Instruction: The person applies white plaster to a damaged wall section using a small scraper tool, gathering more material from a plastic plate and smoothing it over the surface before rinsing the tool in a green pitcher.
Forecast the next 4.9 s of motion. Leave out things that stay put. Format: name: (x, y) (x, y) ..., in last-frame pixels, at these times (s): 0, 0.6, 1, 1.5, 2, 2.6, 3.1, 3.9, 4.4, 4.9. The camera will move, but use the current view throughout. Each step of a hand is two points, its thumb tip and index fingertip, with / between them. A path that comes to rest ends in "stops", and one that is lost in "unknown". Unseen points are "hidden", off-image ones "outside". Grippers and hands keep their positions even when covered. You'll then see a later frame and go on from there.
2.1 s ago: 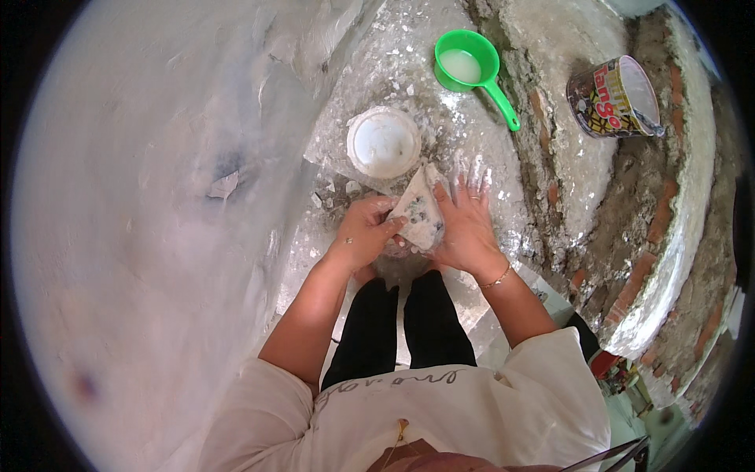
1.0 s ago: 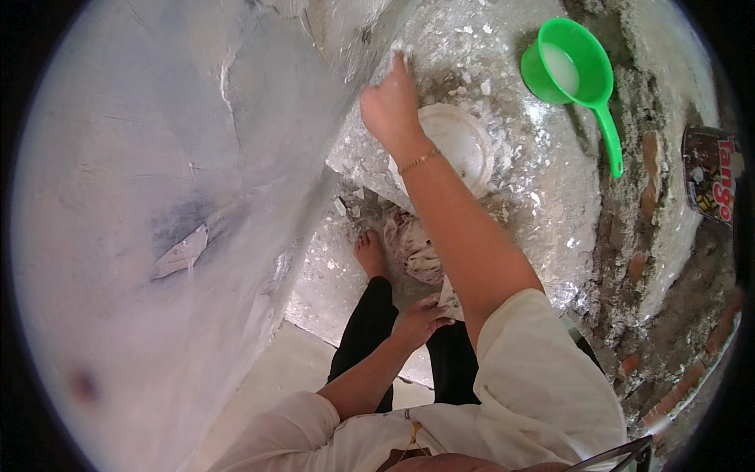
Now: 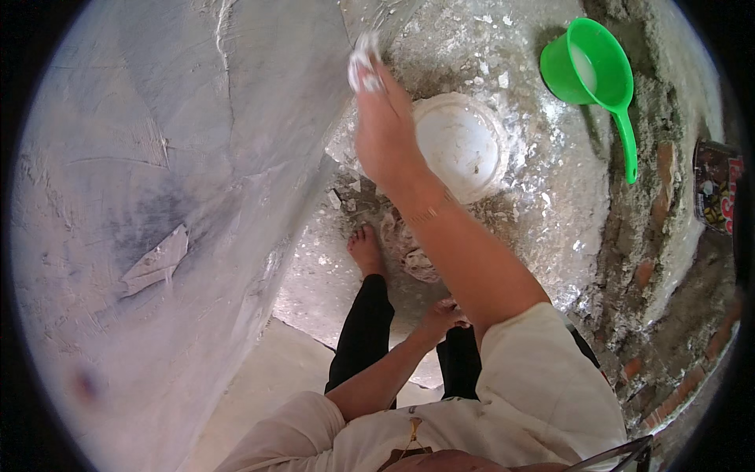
plaster-coated flat scraper: (456, 271) (430, 185) (374, 98) (376, 39) (399, 27) (376, 27) (401, 16) (422, 22) (368, 54) (348, 99)
left hand: (462, 311)/(467, 302) (429, 223)/(425, 204) (363, 231)/(358, 210) (404, 307)/(399, 298) (420, 304)/(410, 294) (428, 303)/(416, 291) (431, 301)/(415, 290) (428, 301)/(415, 290) (432, 300)/(419, 289) (436, 301)/(420, 284)
right hand: (351, 80)/(351, 59) (440, 246)/(447, 206) (362, 136)/(382, 97) (351, 73)/(369, 53) (368, 49)/(391, 35) (361, 52)/(374, 42) (379, 36)/(394, 34) (421, 41)/(421, 35) (385, 63)/(384, 48) (361, 105)/(366, 72)

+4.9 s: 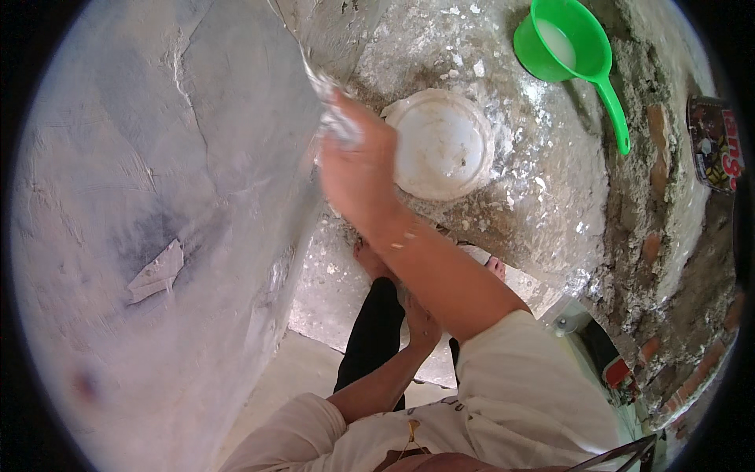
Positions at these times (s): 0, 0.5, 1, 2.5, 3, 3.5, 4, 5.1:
plaster-coated flat scraper: (330, 104) (365, 78) (366, 87) (404, 15) (323, 36) (295, 79) (529, 176) (558, 198)
white plastic plate: (439, 144) (439, 144) (439, 144) (439, 144) (439, 144) (439, 144) (439, 144) (481, 160)
left hand: (447, 298)/(429, 282) (443, 296)/(428, 290) (444, 293)/(429, 285) (448, 287)/(433, 279) (449, 289)/(431, 281) (446, 292)/(433, 282) (411, 260)/(386, 243) (426, 166)/(416, 152)
right hand: (343, 109)/(344, 76) (369, 86)/(369, 70) (389, 92)/(386, 90) (389, 37)/(390, 20) (317, 84)/(326, 41) (312, 134)/(320, 88) (538, 180)/(534, 166) (569, 208)/(565, 195)

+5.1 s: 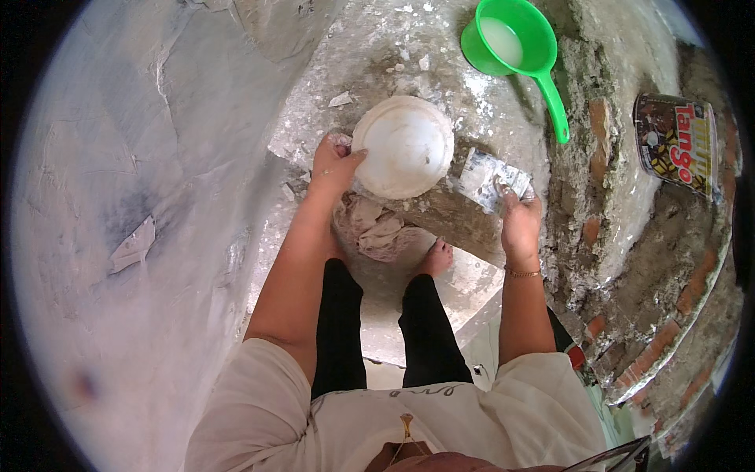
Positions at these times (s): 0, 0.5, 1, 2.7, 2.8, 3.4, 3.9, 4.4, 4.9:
plaster-coated flat scraper: (493, 181) (506, 192) (558, 153) (601, 190) (596, 194) (522, 204) (502, 224) (475, 216) (475, 135)
white plastic plate: (402, 146) (418, 165) (536, 185) (596, 239) (602, 237) (565, 208) (522, 220) (493, 223) (418, 219)
left hand: (365, 152)/(357, 140) (390, 193)/(392, 164) (463, 212)/(467, 155) (496, 203)/(481, 142) (502, 203)/(487, 145) (461, 169)/(468, 150) (437, 163)/(457, 152) (423, 168)/(443, 161) (355, 190)/(379, 176)
right hand: (504, 190)/(500, 178) (510, 205)/(511, 187) (555, 170)/(562, 142) (607, 209)/(610, 185) (601, 212)/(604, 195) (537, 230)/(542, 214) (512, 247)/(511, 237) (488, 218)/(483, 197) (491, 147)/(478, 123)

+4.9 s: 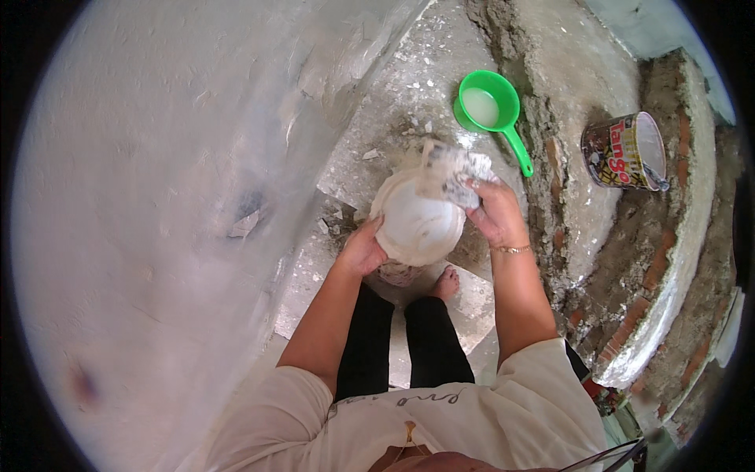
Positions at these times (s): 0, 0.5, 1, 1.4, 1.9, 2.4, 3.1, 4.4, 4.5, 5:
plaster-coated flat scraper: (454, 173) (390, 75) (341, 143) (400, 55) (402, 48) (394, 74) (386, 54) (374, 48) (361, 58) (405, 44)
white plastic plate: (418, 217) (368, 264) (363, 269) (372, 262) (370, 259) (368, 257) (380, 258) (427, 247) (418, 251) (424, 250)
left hand: (380, 214)/(396, 207) (337, 268)/(350, 259) stops
right hand: (464, 180)/(456, 166) (386, 87)/(392, 75) (337, 150)/(340, 132) (398, 67)/(398, 64) (395, 55)/(393, 56) (375, 96)/(387, 72) (369, 74)/(368, 42) (378, 42)/(369, 30) (363, 63)/(359, 55) (400, 53)/(386, 47)

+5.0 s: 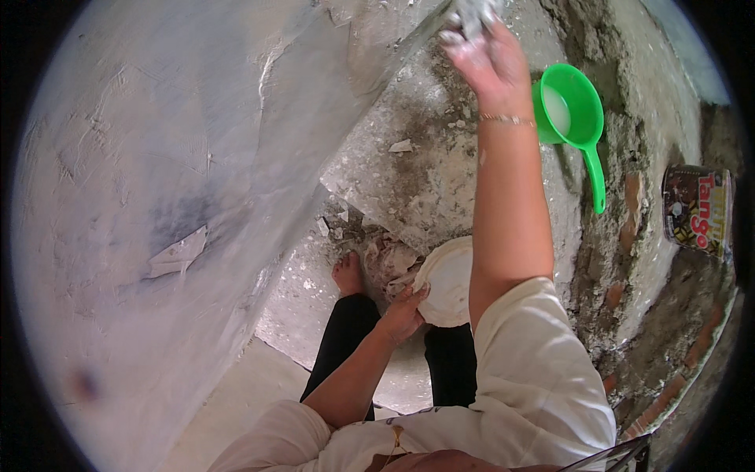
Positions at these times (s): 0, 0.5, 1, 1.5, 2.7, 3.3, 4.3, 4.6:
plaster-coated flat scraper: (472, 14) (465, 35) (433, 81) (412, 81) (444, 228) (453, 185) stops
white plastic plate: (451, 282) (449, 283) (445, 286) (437, 288) (449, 230) (529, 177) stops
left hand: (424, 285)/(430, 277) (423, 286)/(428, 278) (425, 287)/(432, 276) (423, 285)/(429, 274) (387, 233)/(390, 222) (387, 172)/(361, 159) (453, 132)/(471, 132) (416, 131)/(441, 131)
right hand: (472, 19)/(453, 8) (472, 56)/(462, 47) (436, 106)/(428, 99) (421, 115)/(410, 97) (462, 252)/(471, 235) (556, 93)/(554, 94) (445, 152)/(445, 142) (406, 168)/(406, 160)

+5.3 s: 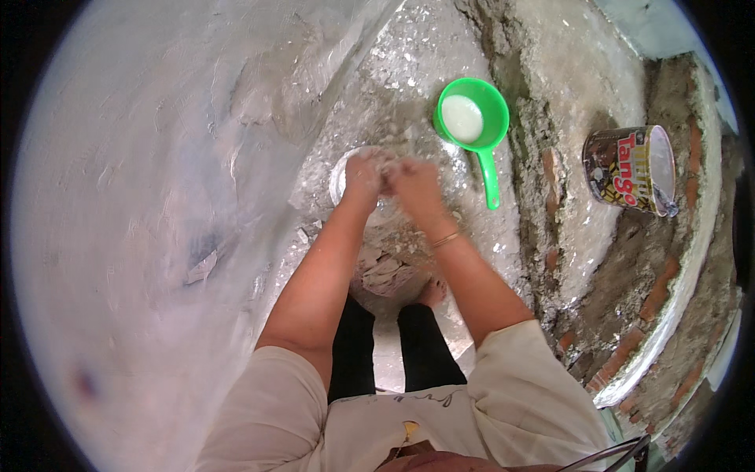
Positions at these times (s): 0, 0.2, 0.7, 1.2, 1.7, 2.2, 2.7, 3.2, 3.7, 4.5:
left hand: (375, 154)/(382, 153) (367, 146)/(374, 139) (375, 129)/(373, 131) (390, 131)/(382, 117) (373, 103)/(390, 98) (352, 104)/(388, 100) (363, 125)/(388, 128) (373, 135)/(375, 134) (378, 129)/(392, 138) (381, 122)/(398, 125)
right hand: (386, 170)/(382, 170) (466, 107)/(464, 108) (423, 104)/(409, 98) (368, 118)/(368, 121) (468, 107)/(466, 109) (376, 128)/(371, 108) (354, 159)/(359, 153) (375, 164)/(377, 150) (460, 111)/(464, 113) (371, 157)/(371, 152)

